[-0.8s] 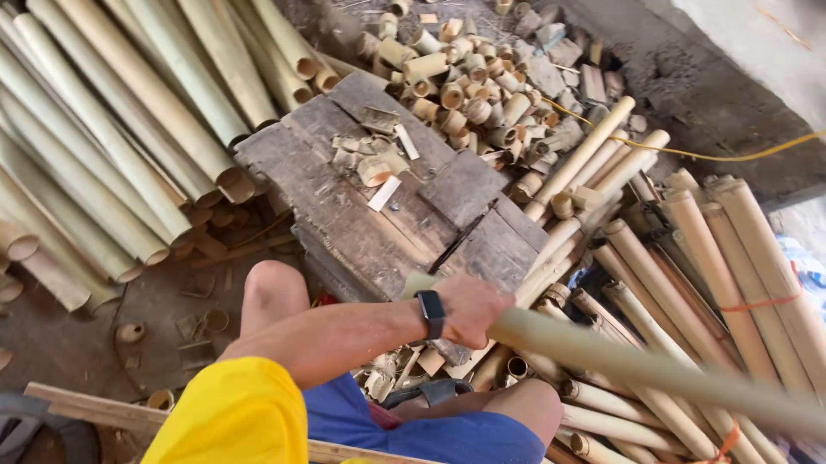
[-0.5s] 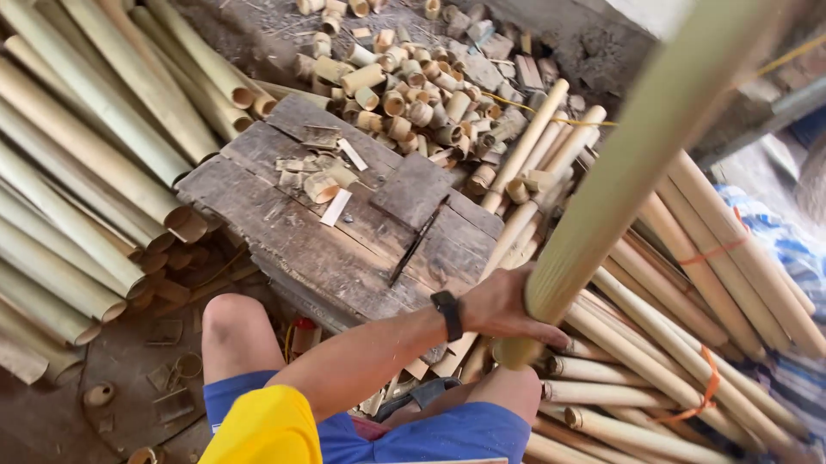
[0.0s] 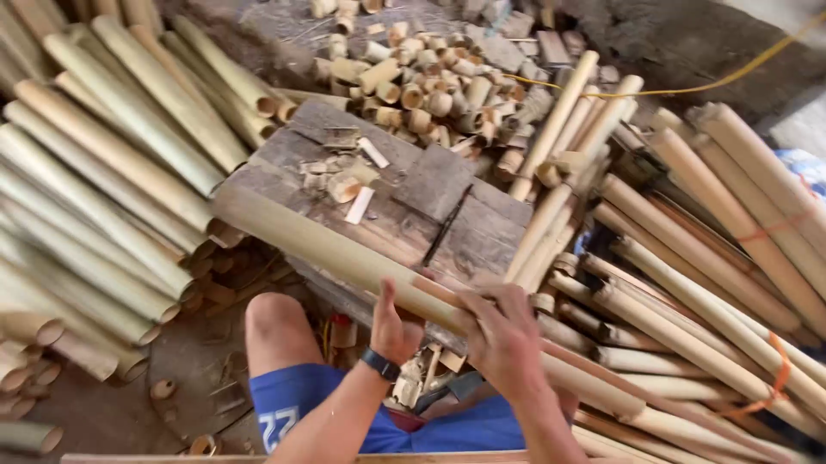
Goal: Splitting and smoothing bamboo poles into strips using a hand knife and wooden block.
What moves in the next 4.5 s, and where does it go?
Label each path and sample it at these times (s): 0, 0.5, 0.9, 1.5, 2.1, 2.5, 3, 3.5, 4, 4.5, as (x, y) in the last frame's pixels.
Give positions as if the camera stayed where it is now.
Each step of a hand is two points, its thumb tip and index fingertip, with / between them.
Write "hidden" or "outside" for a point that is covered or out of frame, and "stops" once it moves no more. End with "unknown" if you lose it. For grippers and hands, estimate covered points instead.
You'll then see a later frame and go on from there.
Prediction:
long pale green bamboo pole: (419, 296) (445, 330) (407, 321) (407, 320) (539, 341) (527, 331) (535, 329) (539, 335) (540, 331) (572, 386)
thin bamboo measuring strip: (594, 367) (499, 340) (440, 326) (440, 325) (512, 310) hidden hidden hidden hidden hidden
left hand: (376, 272)/(398, 261) (348, 280)/(362, 279) (340, 286)/(341, 288) (339, 281)/(343, 282) (419, 290)/(412, 285) (406, 266)/(407, 250) (410, 257)/(407, 251) (417, 248)/(406, 253) (421, 241)/(412, 245) (418, 267)/(411, 268)
right hand: (463, 311)/(466, 290) (379, 307)/(380, 285) (464, 333)/(468, 323) (462, 337)/(467, 329) (514, 352)/(525, 314) (515, 348)/(526, 318) (518, 345)/(532, 309) (519, 350)/(546, 325) (510, 345)/(550, 336) (539, 367)/(570, 379)

